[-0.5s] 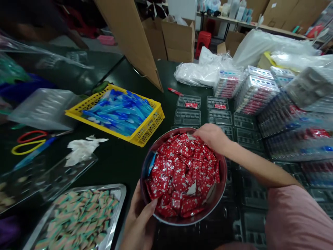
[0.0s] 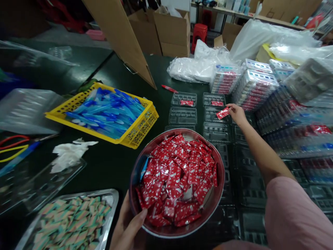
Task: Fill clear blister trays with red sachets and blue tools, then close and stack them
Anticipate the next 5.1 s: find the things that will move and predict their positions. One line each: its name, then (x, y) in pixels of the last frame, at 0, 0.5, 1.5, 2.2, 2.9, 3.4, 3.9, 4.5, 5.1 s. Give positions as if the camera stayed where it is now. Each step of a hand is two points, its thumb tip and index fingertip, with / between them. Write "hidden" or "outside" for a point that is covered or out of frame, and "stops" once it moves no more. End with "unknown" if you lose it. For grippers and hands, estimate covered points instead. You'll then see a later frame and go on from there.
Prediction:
round metal bowl of sachets: (177, 182) (184, 179) (203, 192) (213, 204) (206, 206) (211, 212) outside outside outside
left hand: (149, 201)/(136, 186) (157, 203)/(141, 183) (179, 213)/(161, 189) (186, 234)/(167, 201) (181, 241)/(160, 206) outside/(162, 216) outside/(166, 248) outside outside
right hand: (229, 111)/(225, 107) (202, 150)/(198, 145) (247, 120)/(247, 120) (220, 165)/(218, 166) (250, 131)/(247, 129) (227, 175)/(225, 171) (246, 211)/(245, 214) (251, 150)/(248, 150) (239, 211)/(234, 206)

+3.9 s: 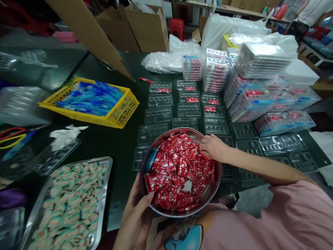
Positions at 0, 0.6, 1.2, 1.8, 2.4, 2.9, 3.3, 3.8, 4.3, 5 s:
round metal bowl of sachets: (181, 172) (175, 172) (185, 173) (207, 178) (208, 176) (210, 181) (207, 182) (208, 181) (208, 181) (218, 186)
red sachet: hidden hidden hidden hidden hidden hidden (249, 136) (236, 140) (236, 142) (239, 141)
left hand: (157, 188)/(144, 172) (153, 189)/(139, 174) (163, 191)/(149, 173) (188, 188)/(174, 167) (191, 189)/(174, 168) (191, 194)/(176, 171) (189, 195)/(174, 171) unknown
right hand: (201, 151)/(201, 153) (214, 119)/(213, 120) (196, 151)/(194, 150) (247, 131)/(240, 130) (238, 129)/(235, 128) (223, 157)/(220, 157) (253, 141)/(251, 137) (241, 143)/(239, 142) (241, 142)/(240, 143) (225, 157)/(219, 151)

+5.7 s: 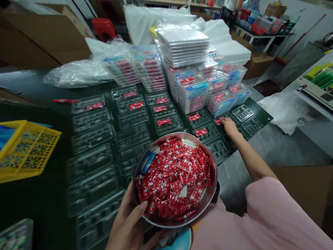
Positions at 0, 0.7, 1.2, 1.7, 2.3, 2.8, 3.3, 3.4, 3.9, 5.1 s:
round metal bowl of sachets: (175, 180) (184, 175) (190, 168) (196, 162) (201, 161) (198, 160) (205, 160) (204, 161) (200, 165) hidden
left hand: (153, 193)/(140, 176) (159, 187)/(147, 169) unknown
right hand: (223, 122)/(220, 123) (193, 149)/(192, 148) (243, 111)/(240, 111) (232, 114)/(227, 112) (227, 139)/(221, 138) (251, 120)/(251, 120) (218, 148)/(213, 143) (212, 153)/(206, 149) (238, 129)/(236, 123) (230, 133)/(229, 132)

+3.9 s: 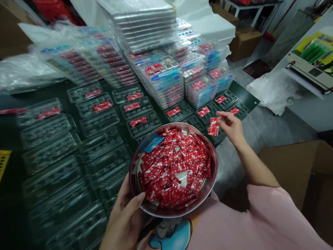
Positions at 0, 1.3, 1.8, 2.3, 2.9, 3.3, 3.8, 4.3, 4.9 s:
round metal bowl of sachets: (174, 170) hidden (137, 216) (95, 233) (104, 237) outside outside outside outside
red sachet: hidden hidden hidden (189, 149) (185, 159) stops
red sachet: hidden hidden hidden hidden hidden hidden (152, 141) (145, 147) (145, 147)
right hand: (217, 123)/(214, 115) (211, 126)/(211, 125) (158, 188)/(148, 189) (190, 149)/(191, 151) (125, 189)/(116, 188) (104, 197)/(103, 197) (153, 140)/(151, 139) (127, 212)/(118, 202) (128, 167)/(126, 165)

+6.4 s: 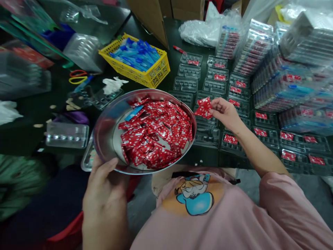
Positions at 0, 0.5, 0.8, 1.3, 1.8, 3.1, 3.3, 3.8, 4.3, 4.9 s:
round metal bowl of sachets: (145, 131) (130, 132) (116, 129) (118, 123) (153, 123) (140, 115) (139, 114) (148, 114) (156, 115) (155, 118)
red sachet: (203, 111) (203, 132) stops
red sachet: (205, 104) (206, 129) (207, 113) (201, 112) stops
left hand: (124, 158)/(111, 143) (111, 161)/(102, 146) (99, 161)/(87, 145) (101, 154)/(79, 135) (128, 146)/(109, 129) (121, 129)/(103, 116) (123, 128)/(105, 114) unknown
right hand: (210, 112)/(209, 109) (208, 130)/(204, 128) (211, 115)/(207, 113) (203, 107)/(201, 106) (175, 112)/(169, 111) (206, 93)/(205, 94) (203, 94)/(202, 96) (218, 88)/(217, 87) (195, 83)/(193, 82) (168, 106)/(165, 103)

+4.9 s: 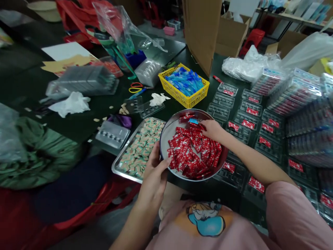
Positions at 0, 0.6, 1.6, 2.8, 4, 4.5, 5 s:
round metal bowl of sachets: (194, 144) (192, 140) (176, 142) (177, 152) (144, 174) (135, 171) (122, 175)
red sachet: hidden hidden (233, 97) (219, 116) stops
left hand: (172, 157)/(160, 141) (170, 148)/(160, 136) (157, 149)/(145, 140) (154, 168)/(140, 153) (119, 205)/(107, 180) (110, 202)/(100, 184) (96, 210)/(87, 194)
right hand: (203, 131)/(200, 126) (208, 122)/(205, 121) (232, 100)/(230, 98) (197, 128)/(191, 122) (214, 125)/(212, 124) (211, 128)/(210, 126) (201, 144)/(202, 144)

